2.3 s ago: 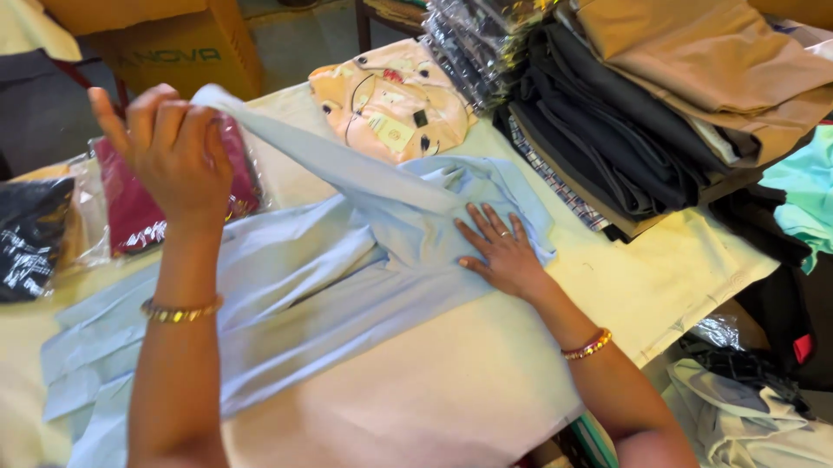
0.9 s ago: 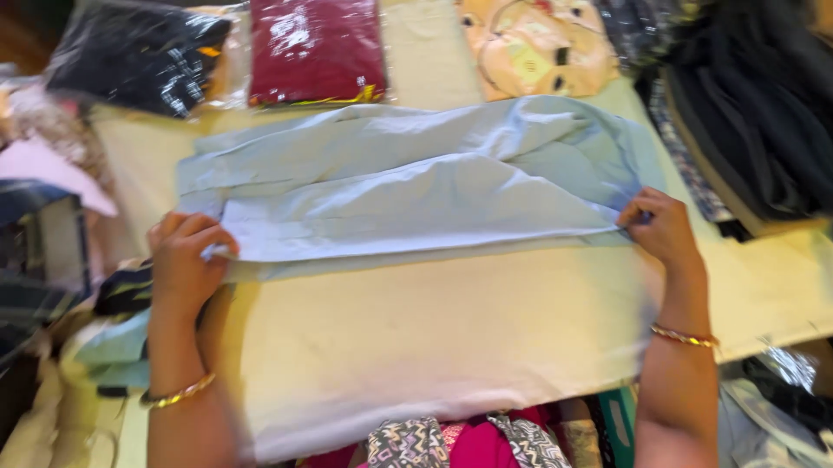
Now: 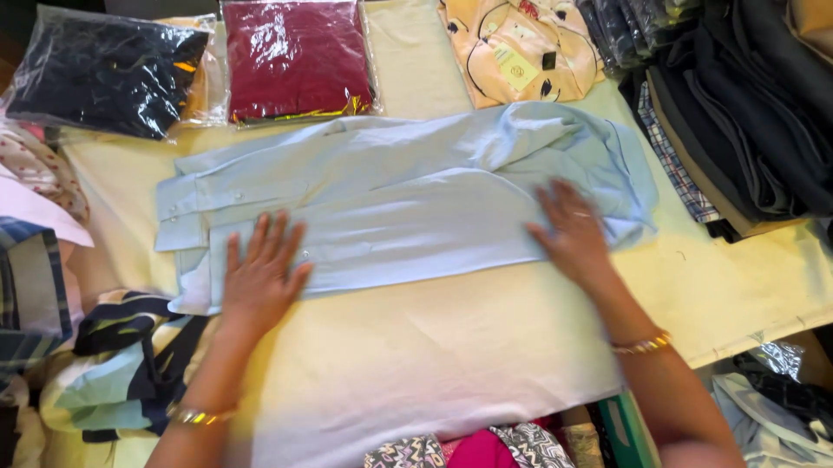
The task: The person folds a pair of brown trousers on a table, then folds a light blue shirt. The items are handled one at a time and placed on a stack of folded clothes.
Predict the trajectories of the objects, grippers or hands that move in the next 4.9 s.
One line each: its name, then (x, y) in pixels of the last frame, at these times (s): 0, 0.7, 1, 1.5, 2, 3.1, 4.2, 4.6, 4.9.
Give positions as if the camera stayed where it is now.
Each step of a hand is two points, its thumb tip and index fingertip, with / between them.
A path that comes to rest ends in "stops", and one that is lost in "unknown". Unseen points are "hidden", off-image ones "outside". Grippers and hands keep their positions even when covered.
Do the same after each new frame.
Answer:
light blue long-sleeved shirt: (410, 202) (423, 199) (429, 204) (407, 203) (407, 216) (400, 249) (411, 221) (404, 224) (407, 208)
left hand: (309, 265)/(299, 222) (379, 280)/(369, 232) (166, 325)/(130, 289) (228, 309)/(263, 271) (206, 319)/(249, 279) (225, 216)/(211, 207) (428, 230)/(445, 204) (360, 200)/(358, 163) (333, 192)/(326, 154)
right hand: (525, 230)/(535, 188) (448, 248)/(441, 204) (533, 223)/(538, 184) (584, 258)/(554, 238) (621, 248)/(583, 222) (546, 135)/(551, 135) (448, 212)/(435, 175) (476, 196)/(473, 157) (529, 181)/(534, 144)

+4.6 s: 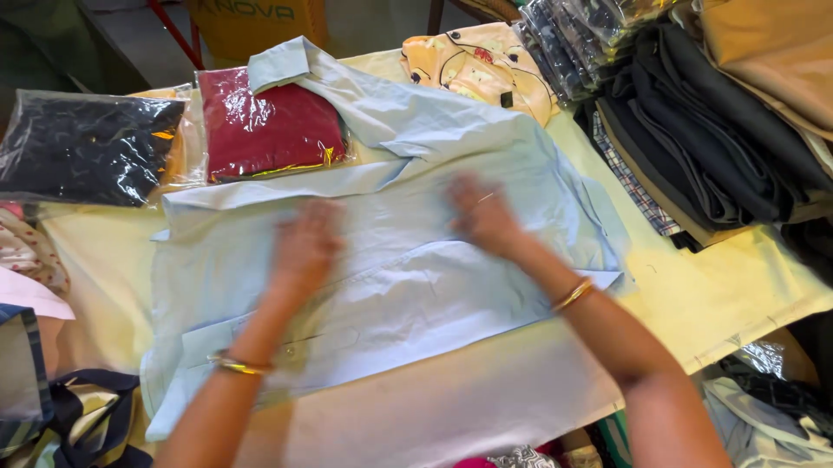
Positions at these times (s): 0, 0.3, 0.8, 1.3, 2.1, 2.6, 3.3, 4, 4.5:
light blue long-sleeved shirt: (384, 260) (386, 243) (383, 251) (386, 238) (389, 244) (379, 237) (390, 257) (387, 251) (370, 273)
left hand: (338, 239)/(334, 204) (311, 234)/(302, 197) (341, 211)/(332, 178) (387, 251)/(384, 213) (316, 322)/(304, 276) (387, 348)/(384, 299) (214, 432)/(209, 374) (143, 411)/(194, 362) (262, 402)/(283, 342)
right hand: (454, 227)/(448, 189) (503, 209)/(505, 172) (458, 189)/(459, 153) (432, 244)/(423, 207) (498, 268)/(504, 226) (412, 339)/(391, 291) (565, 333)/(553, 292) (599, 282)/(577, 274) (504, 299)/(475, 279)

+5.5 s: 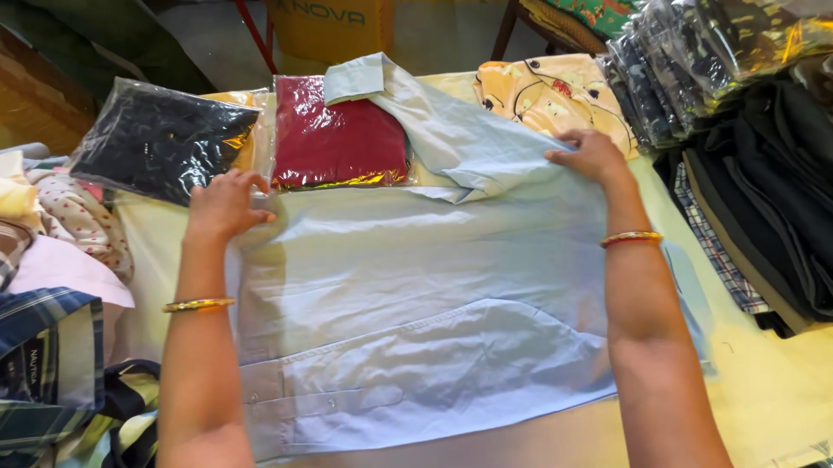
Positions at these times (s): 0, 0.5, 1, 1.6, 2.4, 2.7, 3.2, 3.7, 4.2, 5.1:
light blue long-sleeved shirt: (449, 279) (456, 268) (458, 264) (451, 295) (448, 257) (451, 265) (449, 283) (452, 288) (467, 284) (459, 299)
left hand: (273, 219)/(265, 187) (279, 211)/(266, 183) (264, 235)/(220, 168) (264, 292)/(252, 244) (268, 163)/(266, 143) (265, 176)/(263, 161) (244, 269)/(251, 254) (218, 254)/(246, 223) (260, 245)/(259, 226) (269, 326)/(288, 280)
right hand: (547, 158)/(561, 138) (591, 171)/(595, 150) (635, 203)/(639, 171) (619, 257)/(619, 226) (609, 128)/(611, 114) (600, 150)/(601, 127) (642, 222)/(640, 195) (571, 206)/(562, 190) (333, 263)/(320, 218) (408, 272)/(382, 257)

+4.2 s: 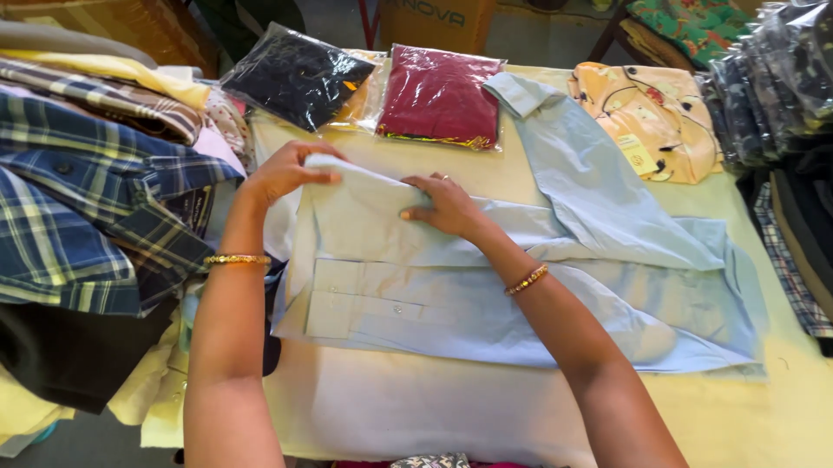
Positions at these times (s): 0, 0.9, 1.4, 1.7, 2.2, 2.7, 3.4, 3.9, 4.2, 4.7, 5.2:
light blue long-sleeved shirt: (521, 266) (512, 277) (494, 267) (496, 266) (495, 267) (488, 269) (486, 276) (472, 281) (470, 273) (474, 279) (498, 250)
left hand: (343, 188)/(343, 174) (333, 262)/(360, 225) (324, 233)/(346, 214) (316, 240)/(341, 221) (296, 256)/(336, 229) (463, 250)/(474, 218) (455, 249)/(468, 220) (423, 230)/(427, 194) (323, 198)/(309, 166) (313, 206)/(305, 180) (317, 188)/(297, 161)
right hand: (402, 219)/(400, 176) (467, 243)/(447, 223) (684, 260)/(688, 220) (692, 260)/(696, 231) (689, 275)/(688, 248) (581, 156)/(610, 123) (646, 386)/(622, 371) (616, 239)/(627, 208) (675, 221)/(687, 204) (698, 232)/(710, 223) (687, 220)/(719, 184)

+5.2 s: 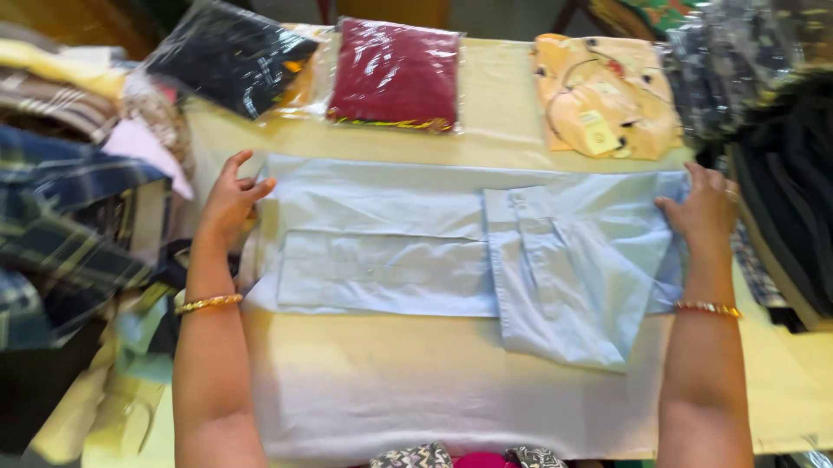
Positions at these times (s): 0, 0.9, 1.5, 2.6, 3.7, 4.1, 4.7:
left hand: (274, 184)/(252, 155) (328, 193)/(313, 158) (522, 186)/(505, 144) (319, 160)/(297, 124) (305, 179)/(307, 163) (305, 180)/(303, 164) (391, 207)/(385, 171)
right hand: (657, 202)/(688, 164) (615, 198)/(639, 170) (631, 202)/(635, 185) (626, 185)/(628, 180) (609, 174)/(623, 172) (613, 167)/(639, 146) (616, 200)/(642, 172)

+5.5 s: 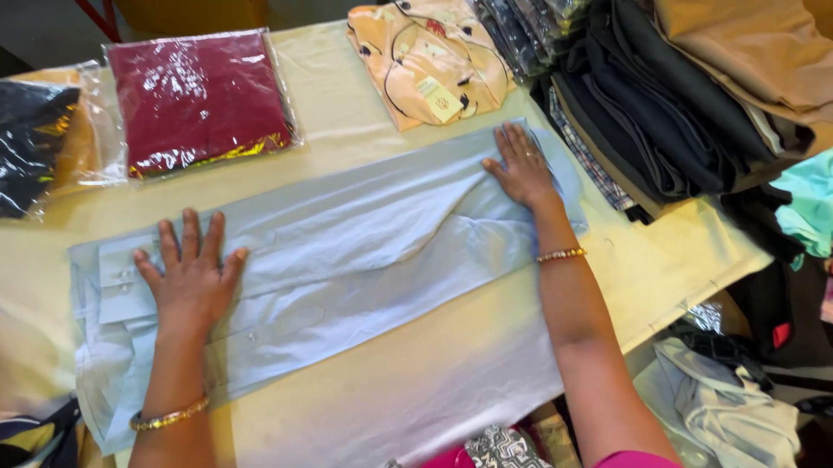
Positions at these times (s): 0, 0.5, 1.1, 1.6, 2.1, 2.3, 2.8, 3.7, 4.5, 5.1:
light blue long-sleeved shirt: (345, 266) (337, 271) (334, 273) (344, 263) (370, 236) (367, 243) (368, 245) (379, 250) (373, 239) (355, 248)
left hand: (242, 253)/(215, 213) (320, 267)/(313, 230) (449, 265)/(450, 221) (389, 273)/(385, 228) (301, 349)/(287, 300) (193, 344)/(166, 311) (199, 312)/(166, 298) (184, 293)/(145, 283) (176, 289)/(186, 279) (168, 296)/(179, 285)
right hand: (484, 160)/(499, 124) (470, 239)/(466, 204) (509, 222)/(526, 220) (503, 225)/(511, 185) (494, 220)/(498, 181) (400, 259)/(382, 233) (305, 301)/(286, 277) (199, 261)/(187, 251) (278, 272)/(245, 262) (449, 214)/(436, 201)

